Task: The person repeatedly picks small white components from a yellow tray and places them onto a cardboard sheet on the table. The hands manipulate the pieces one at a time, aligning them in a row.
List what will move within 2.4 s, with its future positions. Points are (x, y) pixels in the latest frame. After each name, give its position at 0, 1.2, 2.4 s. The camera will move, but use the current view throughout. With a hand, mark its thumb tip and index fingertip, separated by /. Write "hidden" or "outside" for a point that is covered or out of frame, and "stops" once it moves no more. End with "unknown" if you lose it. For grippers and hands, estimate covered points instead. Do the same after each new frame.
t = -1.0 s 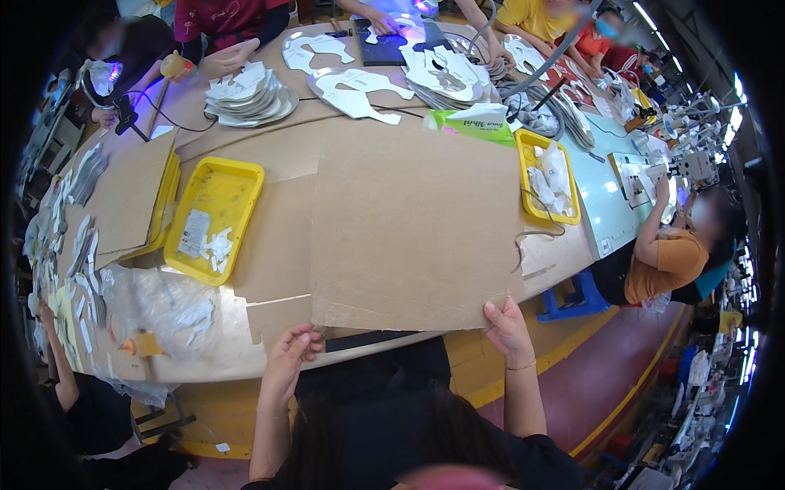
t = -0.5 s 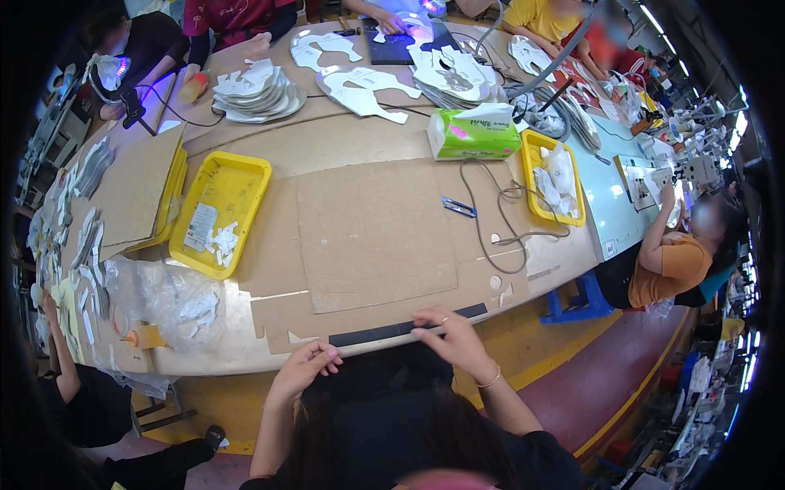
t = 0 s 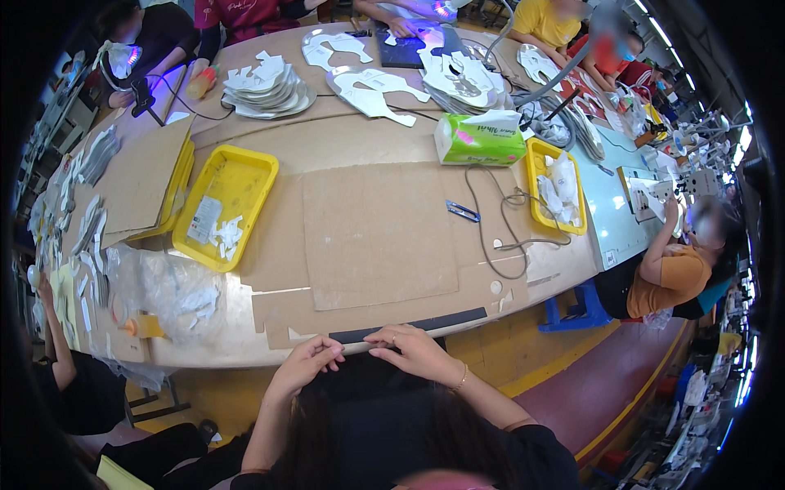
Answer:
left hand: (337, 346)/(342, 350) (357, 351)/(356, 355) (358, 345)/(356, 349)
right hand: (375, 353)/(372, 341) (364, 360)/(360, 352) (363, 355)/(360, 344)

